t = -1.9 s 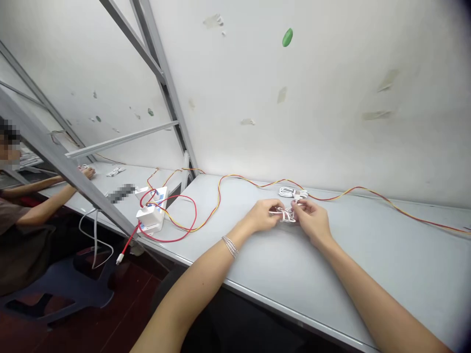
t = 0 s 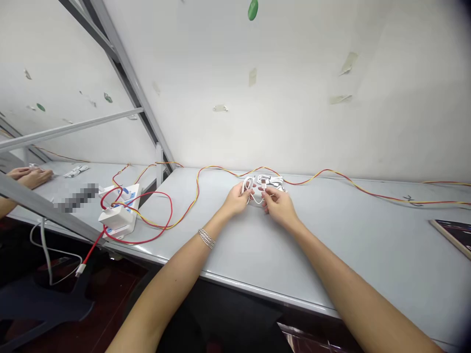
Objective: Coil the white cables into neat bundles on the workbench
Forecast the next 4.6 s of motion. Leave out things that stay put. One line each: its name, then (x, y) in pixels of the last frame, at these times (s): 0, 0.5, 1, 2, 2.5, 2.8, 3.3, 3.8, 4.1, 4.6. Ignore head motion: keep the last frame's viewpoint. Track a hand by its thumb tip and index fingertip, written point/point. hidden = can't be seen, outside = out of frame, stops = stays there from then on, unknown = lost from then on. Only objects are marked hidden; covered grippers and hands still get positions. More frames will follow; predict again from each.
left hand: (253, 190)/(255, 187) (255, 193)/(255, 189) (253, 193)/(254, 190) (252, 193)/(250, 189) (254, 192)/(251, 187) (252, 192)/(251, 187) (254, 192)/(252, 186) (258, 200)/(250, 194) (255, 200)/(249, 193) (254, 199)/(249, 191)
right hand: (260, 192)/(257, 191) (263, 194)/(260, 187) (262, 193)/(261, 195) (260, 193)/(269, 196) (260, 193)/(267, 197) (260, 194)/(267, 197) (261, 194)/(267, 197) (260, 198)/(264, 199) stops

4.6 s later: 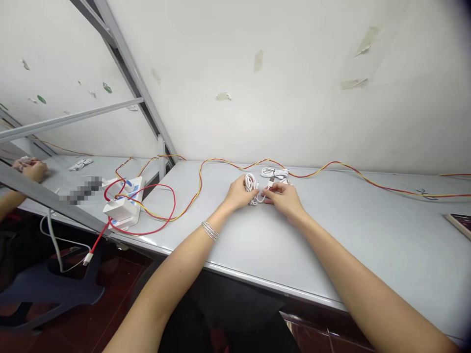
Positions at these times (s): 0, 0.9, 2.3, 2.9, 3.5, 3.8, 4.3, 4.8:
left hand: (258, 192)/(253, 184) (256, 188)/(252, 181) (254, 189)/(246, 184) (255, 186)/(251, 185) (259, 185)/(255, 185) (260, 185)/(256, 185) (264, 185)/(259, 187) (265, 183)/(257, 187)
right hand: (262, 191)/(266, 192) (260, 191)/(264, 192) (260, 185)/(264, 193) (259, 185)/(264, 193) (258, 186)/(265, 195) (259, 186)/(265, 196) (256, 188)/(263, 198) (260, 181)/(264, 197)

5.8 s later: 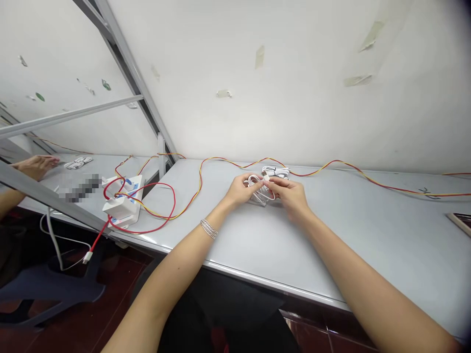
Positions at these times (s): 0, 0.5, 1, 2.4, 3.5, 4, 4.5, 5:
coiled white cable: (260, 190) (260, 191) (261, 192) (266, 200) (262, 190) (262, 191) (266, 189) (266, 189)
left hand: (267, 183)/(262, 181) (265, 182)/(263, 178) (257, 184)/(256, 176) (258, 194)/(256, 178) (259, 184)/(270, 180) (261, 181)/(270, 184) (250, 187)/(246, 179) (246, 192)/(250, 187)
right hand: (263, 181)/(265, 182) (262, 183)/(265, 182) (263, 185)/(266, 187) (256, 193)/(261, 195) (257, 189)/(260, 187) (254, 193)/(256, 191) (259, 189)/(260, 187) (259, 188)/(262, 187)

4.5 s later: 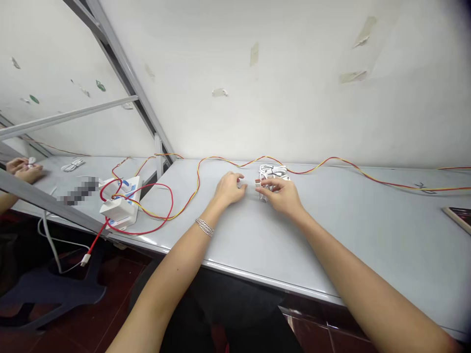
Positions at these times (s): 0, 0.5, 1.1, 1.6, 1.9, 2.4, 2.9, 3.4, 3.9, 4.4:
left hand: (247, 185)/(244, 178) (244, 190)/(247, 186) (246, 192)/(252, 186) (245, 192)/(253, 185) (244, 193)/(254, 186) (241, 197)/(255, 190) (243, 196)/(255, 190) stops
right hand: (257, 187)/(258, 185) (256, 186)/(259, 185) (257, 184)/(261, 186) (256, 183)/(262, 187) (257, 184)/(264, 188) (257, 182)/(266, 190) stops

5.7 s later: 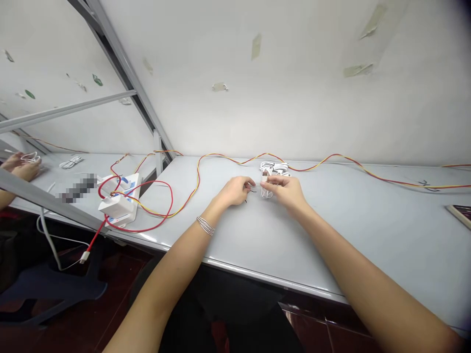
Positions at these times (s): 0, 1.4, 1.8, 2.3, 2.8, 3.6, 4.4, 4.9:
black twist tie: (252, 191) (253, 189) (254, 185) (252, 179) (241, 173) (245, 176) (257, 186) hidden
left hand: (246, 190)/(254, 187) (248, 181)/(254, 180) (247, 179)/(253, 176) (245, 174)/(250, 170) (247, 169)/(249, 166) (246, 166)/(250, 163) (267, 191)/(268, 181) (267, 189)/(268, 194)
right hand: (260, 183)/(263, 185) (256, 182)/(265, 185) (256, 182)/(265, 186) (258, 182)/(265, 186) (258, 182)/(265, 186) (258, 182)/(265, 186) (262, 183)/(270, 164) (264, 179)/(267, 171)

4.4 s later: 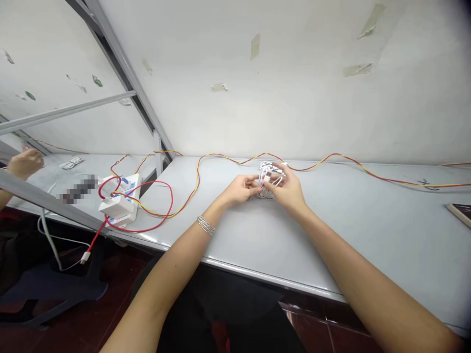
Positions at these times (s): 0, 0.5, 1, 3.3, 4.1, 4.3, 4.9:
coiled white cable: (268, 182) (271, 184) (274, 184) (259, 173) (260, 169) (260, 169) (263, 182)
black twist tie: (257, 186) hidden hidden hidden (253, 180) (251, 182) (248, 190)
left hand: (266, 191)/(267, 181) (267, 189)/(268, 193) (276, 195)/(274, 195) (259, 181)/(260, 182) (259, 166)/(254, 183) (259, 167)/(255, 183) (259, 179)/(252, 191)
right hand: (261, 182)/(269, 164) (264, 178)/(267, 171) (265, 174)/(268, 175) (261, 173)/(266, 178) (261, 179)/(268, 184) (262, 178)/(268, 184) (258, 187)/(256, 184)

